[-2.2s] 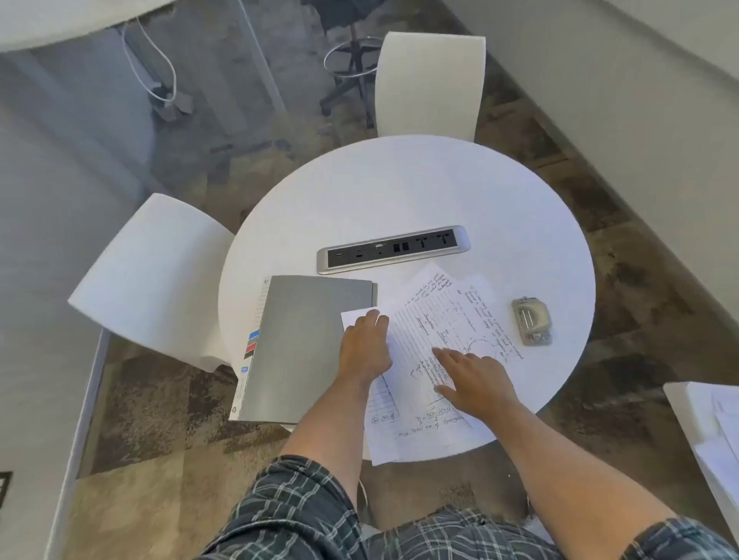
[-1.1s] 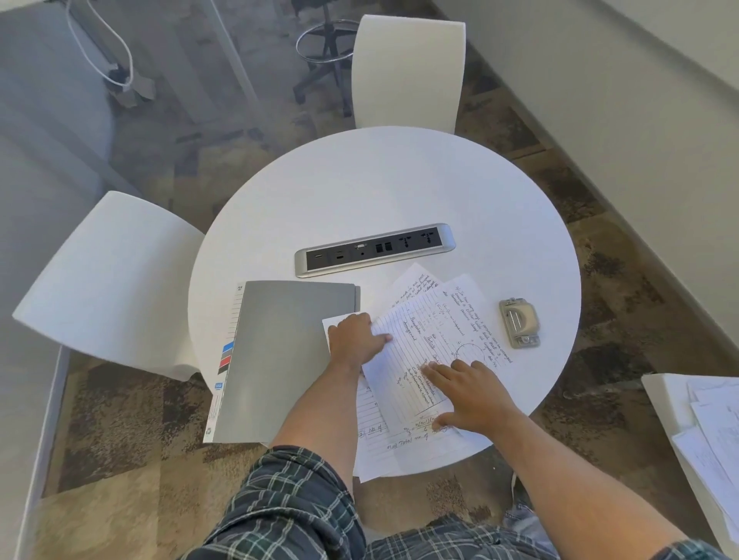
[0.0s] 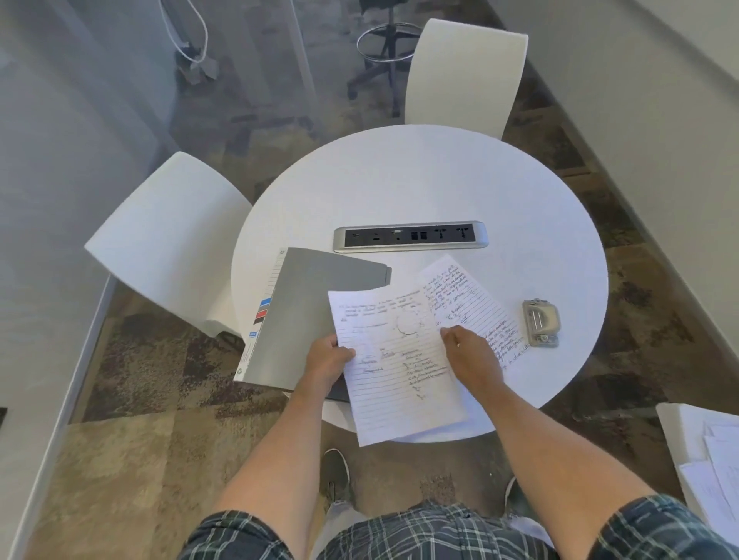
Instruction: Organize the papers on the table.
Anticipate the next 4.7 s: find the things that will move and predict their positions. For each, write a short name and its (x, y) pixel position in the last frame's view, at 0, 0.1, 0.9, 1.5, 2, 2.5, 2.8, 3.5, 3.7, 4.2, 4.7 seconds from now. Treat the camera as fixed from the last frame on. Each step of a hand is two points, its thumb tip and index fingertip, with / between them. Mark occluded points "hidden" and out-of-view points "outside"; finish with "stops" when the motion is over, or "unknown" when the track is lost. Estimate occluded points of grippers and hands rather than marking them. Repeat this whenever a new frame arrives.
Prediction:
lined sheet with handwritten equations: hidden hidden (420, 383) (420, 383) (430, 408) (448, 443) (448, 443) (448, 443) (448, 443) (448, 443) (422, 363)
lined sheet with circle diagram: (393, 364) (381, 364) (354, 361) (348, 365) (357, 372) (367, 367) (380, 361) (372, 425) hidden hidden hidden
lined sheet with dense handwriting: (468, 309) (468, 309) (456, 320) (455, 328) (457, 337) (450, 320) (426, 288) (384, 339) (390, 355) (366, 377) (364, 373)
left hand: (351, 357)/(358, 349) (336, 357)/(342, 354) (315, 354)/(314, 341) (310, 360)/(299, 346) (322, 365)/(313, 351) (323, 366)/(306, 333) (335, 357)/(329, 313) (350, 349)/(347, 334) (356, 344)/(340, 322) (345, 356)/(340, 344) (339, 355)/(326, 342)
right hand: (442, 330)/(446, 347) (438, 361)/(453, 342) (446, 373)/(445, 332) (475, 439)/(453, 352) (484, 426)/(454, 366) (463, 350)/(460, 348) (436, 334)/(430, 317) (424, 329)/(415, 321) (440, 322)/(437, 325) (435, 372)/(472, 358) (450, 378)/(466, 365)

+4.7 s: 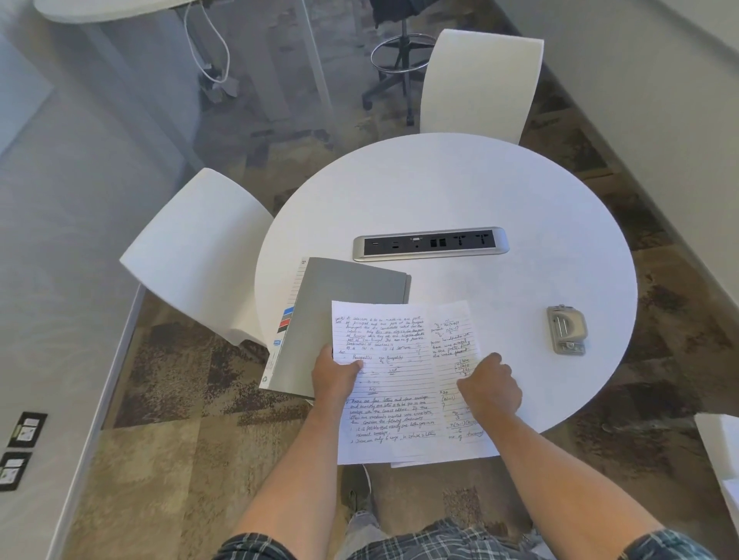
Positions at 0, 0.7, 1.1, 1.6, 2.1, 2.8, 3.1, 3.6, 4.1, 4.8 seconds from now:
lined sheet with handwritten equations: (450, 372) (492, 303) (493, 306) (438, 378) (426, 378) (436, 378) (440, 374) (439, 369) (440, 367) (435, 361)
lined sheet with dense handwriting: (387, 381) (389, 367) (391, 368) (366, 406) (365, 309) (368, 315) (369, 312) (369, 313) (370, 314) hidden
left hand: (361, 364)/(348, 351) (352, 356)/(357, 341) (352, 354)/(358, 337) (366, 361)/(383, 347) (381, 349)/(388, 339) (389, 351)/(382, 329) (390, 351)/(387, 330) (391, 352)/(386, 329) (389, 351)/(385, 330) (405, 339)/(392, 311)
right hand: (473, 387)/(490, 374) (539, 302)/(530, 306) (538, 299)/(529, 306) (473, 332)/(469, 351) (449, 344)/(446, 350) (486, 362)/(481, 349) (487, 362)/(480, 350) (487, 362)/(483, 345) (480, 364)/(481, 351) (449, 337)/(463, 330)

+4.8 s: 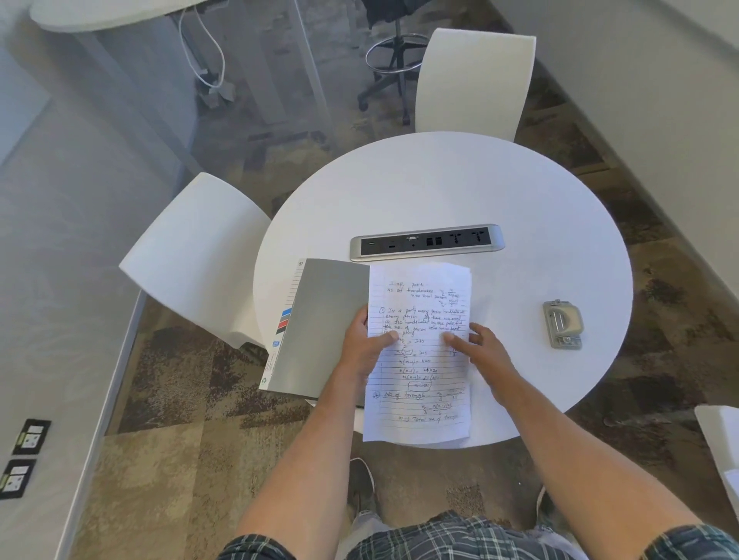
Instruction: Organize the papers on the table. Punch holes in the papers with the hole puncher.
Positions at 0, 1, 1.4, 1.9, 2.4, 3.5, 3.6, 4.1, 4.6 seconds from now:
lined sheet with handwritten equations: (418, 352) (453, 343) (449, 336) (445, 347) (449, 347) (463, 307) (470, 320) (458, 319) (460, 347)
left hand: (401, 337)/(388, 310) (425, 348)/(425, 338) (423, 330)/(420, 322) (412, 349)/(413, 342) (412, 351)/(412, 340) (443, 343)/(434, 321) (441, 337)/(435, 317) (441, 333)/(434, 322) (427, 342)/(427, 340)
right hand: (445, 334)/(459, 327) (478, 350)/(479, 342) (484, 338)/(494, 330) (561, 325)/(576, 319) (535, 331)/(543, 320) (495, 337)/(495, 310) (496, 335)/(499, 313) (484, 333)/(489, 316) (498, 338)/(507, 341)

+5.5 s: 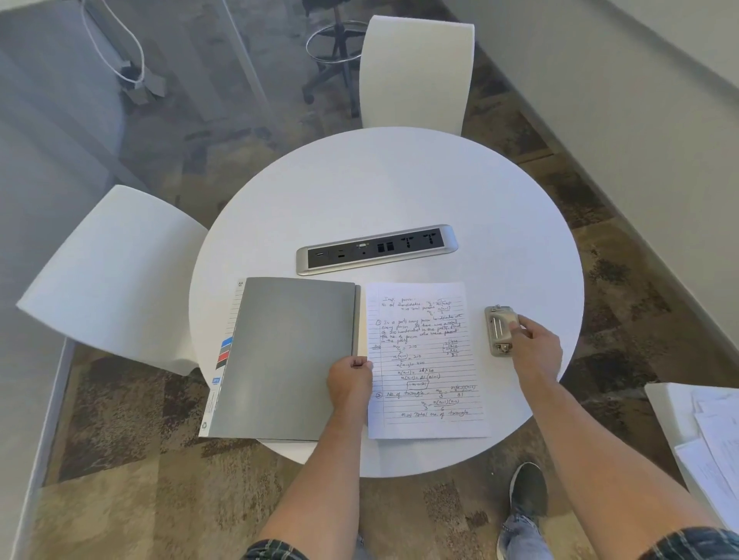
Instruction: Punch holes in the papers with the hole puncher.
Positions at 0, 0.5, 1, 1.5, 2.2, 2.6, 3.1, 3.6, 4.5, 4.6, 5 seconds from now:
metal hole puncher: (502, 329) (488, 336) (485, 337) (486, 338) (482, 340) (481, 344) (481, 347) stops
right hand: (518, 325)/(513, 316) (499, 328)/(493, 318) (498, 329)/(492, 320) (496, 330)/(492, 319) (493, 333)/(487, 322) (491, 333)/(489, 327) (490, 336)/(491, 329) (488, 334)/(492, 337) (487, 335)/(493, 342) (487, 335)/(494, 342) (486, 340)/(501, 349)

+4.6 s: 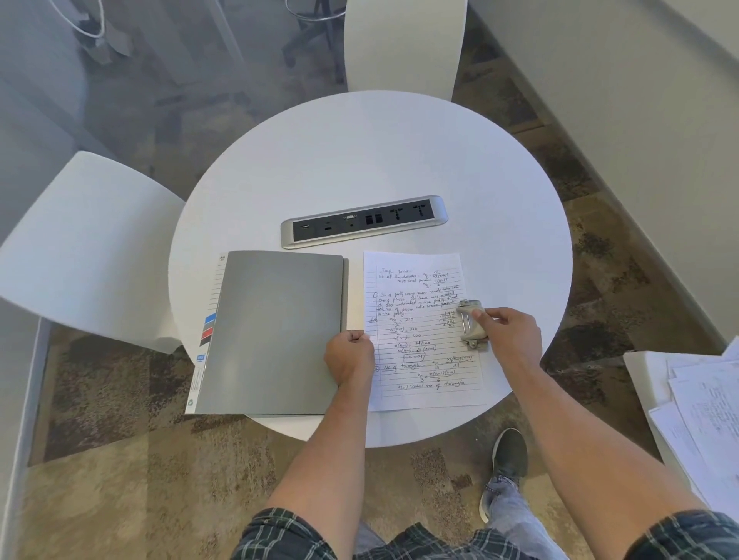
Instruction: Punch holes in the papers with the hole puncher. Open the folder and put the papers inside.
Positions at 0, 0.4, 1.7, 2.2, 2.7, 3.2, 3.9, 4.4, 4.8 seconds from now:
gray ring binder folder: (270, 333) (270, 333) (270, 333) (270, 333) (270, 333) (270, 333) (275, 335) (295, 322) (303, 324)
metal hole puncher: (472, 324) (473, 324) (474, 321) (499, 314) (508, 300) stops
lined sheet with handwritten equations: (420, 330) (422, 328) (420, 331) (422, 331) (438, 326) (444, 325) stops
left hand: (363, 340)/(368, 336) (365, 339)/(369, 335) (365, 339)/(367, 337) (367, 339)/(369, 337) (380, 338)/(385, 329) (388, 329)/(385, 327) (259, 340)/(201, 347) (278, 345)/(226, 342) (280, 359)/(227, 338)
right hand: (477, 308)/(483, 314) (475, 312)/(490, 321) (480, 328)/(488, 341) (509, 317)/(513, 327) (517, 303)/(523, 312) (510, 299)/(534, 295) (326, 355)/(338, 362) (342, 341)/(365, 327) (348, 333)/(367, 339)

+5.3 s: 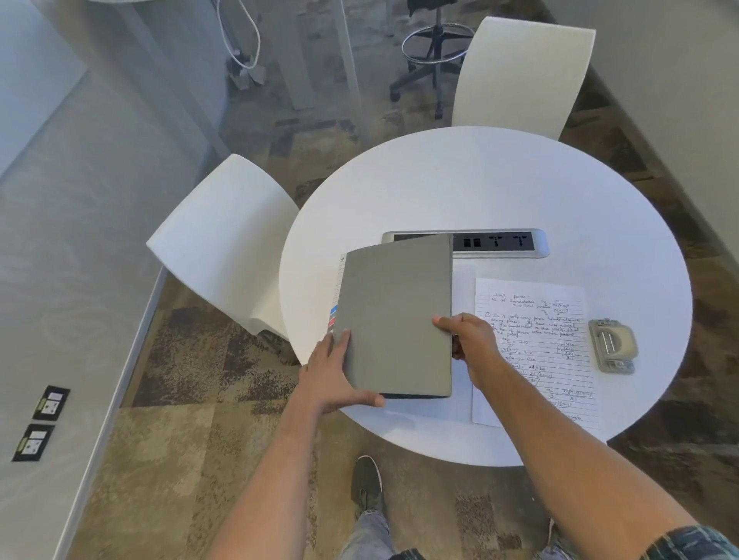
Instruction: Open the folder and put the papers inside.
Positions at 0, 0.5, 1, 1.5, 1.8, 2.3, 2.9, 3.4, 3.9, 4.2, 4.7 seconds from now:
gray ring binder folder: (393, 321) (396, 318) (353, 331) (350, 332) (353, 330) (353, 329) (353, 329) (353, 329) (350, 330) (351, 327) (356, 333)
lined sheet with handwritten equations: (537, 357) (537, 357) (537, 357) (537, 357) (537, 357) (537, 357) (525, 351) (533, 296) (450, 333) (428, 339) (424, 348)
left hand: (386, 397)/(342, 327) (357, 385)/(342, 335) (280, 366)/(281, 381) (293, 356)/(295, 313) (387, 351)/(339, 326) (390, 368)/(338, 326) (390, 369)/(338, 326) (389, 368)/(338, 326) (390, 366)/(345, 332) (369, 359)/(345, 330) (359, 363)/(353, 342)
right hand: (433, 320)/(455, 331) (455, 339)/(461, 338) (463, 369)/(473, 352) (467, 364)/(475, 349) (463, 361)/(475, 347) (535, 378)/(594, 397) (529, 372)/(570, 389) (581, 312)/(583, 311) (492, 338)/(496, 333) (463, 354)/(476, 351) (453, 378)/(479, 349)

